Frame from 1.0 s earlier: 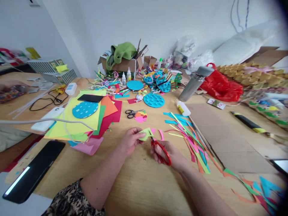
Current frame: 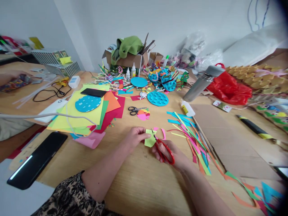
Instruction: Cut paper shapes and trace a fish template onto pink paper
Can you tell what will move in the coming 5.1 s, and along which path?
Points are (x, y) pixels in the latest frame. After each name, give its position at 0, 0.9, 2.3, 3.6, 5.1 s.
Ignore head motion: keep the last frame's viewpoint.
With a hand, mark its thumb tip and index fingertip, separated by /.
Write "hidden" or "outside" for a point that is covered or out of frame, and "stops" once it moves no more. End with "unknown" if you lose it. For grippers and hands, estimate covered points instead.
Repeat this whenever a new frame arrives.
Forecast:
right hand: (157, 143)/(153, 152) (155, 145)/(155, 154) (154, 146)/(155, 154) (151, 147)/(157, 154) (152, 147)/(158, 154)

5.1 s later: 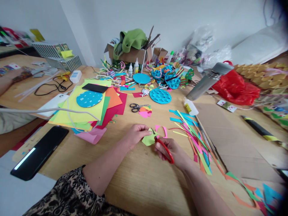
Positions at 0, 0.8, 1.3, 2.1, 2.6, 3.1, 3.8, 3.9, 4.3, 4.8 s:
small lime-green paper piece: (149, 138) (149, 136) (147, 126) (145, 126) (147, 125) (148, 124) stops
left hand: (154, 133)/(153, 134) (155, 135)/(152, 134) (151, 130)/(150, 129) (153, 132)/(150, 132) stops

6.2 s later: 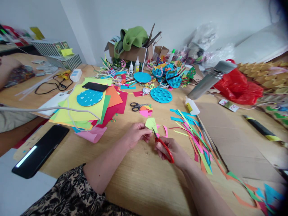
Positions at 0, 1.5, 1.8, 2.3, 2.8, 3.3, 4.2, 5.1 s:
left hand: (154, 132)/(151, 133) (154, 131)/(150, 133) (154, 132)/(151, 133) (154, 132)/(150, 133) (154, 132)/(150, 134) (154, 132)/(151, 133) (154, 133)/(152, 134) (152, 126)/(147, 128)

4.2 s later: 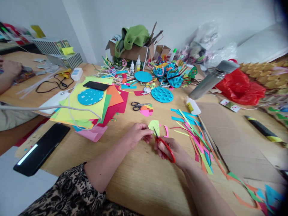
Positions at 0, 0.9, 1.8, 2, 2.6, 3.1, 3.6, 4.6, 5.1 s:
left hand: (155, 133)/(153, 133) (153, 126)/(148, 128) (155, 132)/(152, 132) (156, 132)/(152, 132) (157, 133)/(152, 133) stops

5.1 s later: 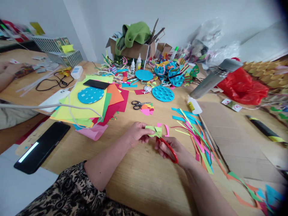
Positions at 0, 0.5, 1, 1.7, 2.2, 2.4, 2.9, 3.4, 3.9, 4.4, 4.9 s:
right hand: (158, 146)/(163, 152) (158, 145)/(162, 152) (157, 145)/(161, 151) (158, 145)/(163, 152) (157, 145)/(162, 152) (158, 145)/(162, 152) (160, 142)/(158, 149) (164, 139)/(157, 148) (163, 139)/(157, 148) (163, 140)/(157, 148) (162, 143)/(157, 149)

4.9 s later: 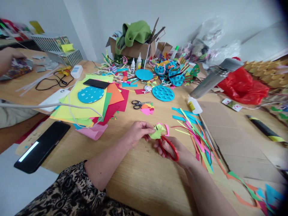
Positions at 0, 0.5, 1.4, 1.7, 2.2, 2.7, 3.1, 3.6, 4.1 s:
small lime-green paper piece: (158, 132) (157, 133) (157, 133) (157, 133) (158, 132) (157, 130) (154, 126) (153, 127) (151, 127)
left hand: (158, 131)/(154, 132) (159, 132)/(155, 134) (158, 132)/(155, 134) (158, 132)/(155, 133) (159, 133)/(154, 134) (157, 135)/(154, 133) (153, 128)/(150, 127) (152, 128)/(151, 128) (157, 129)/(154, 130)
right hand: (162, 143)/(157, 148) (156, 146)/(159, 150) (154, 145)/(160, 151) (154, 146)/(161, 151) (154, 146)/(160, 150) (155, 145)/(162, 149) (156, 144)/(162, 150) (160, 137)/(158, 147) (155, 141)/(157, 148)

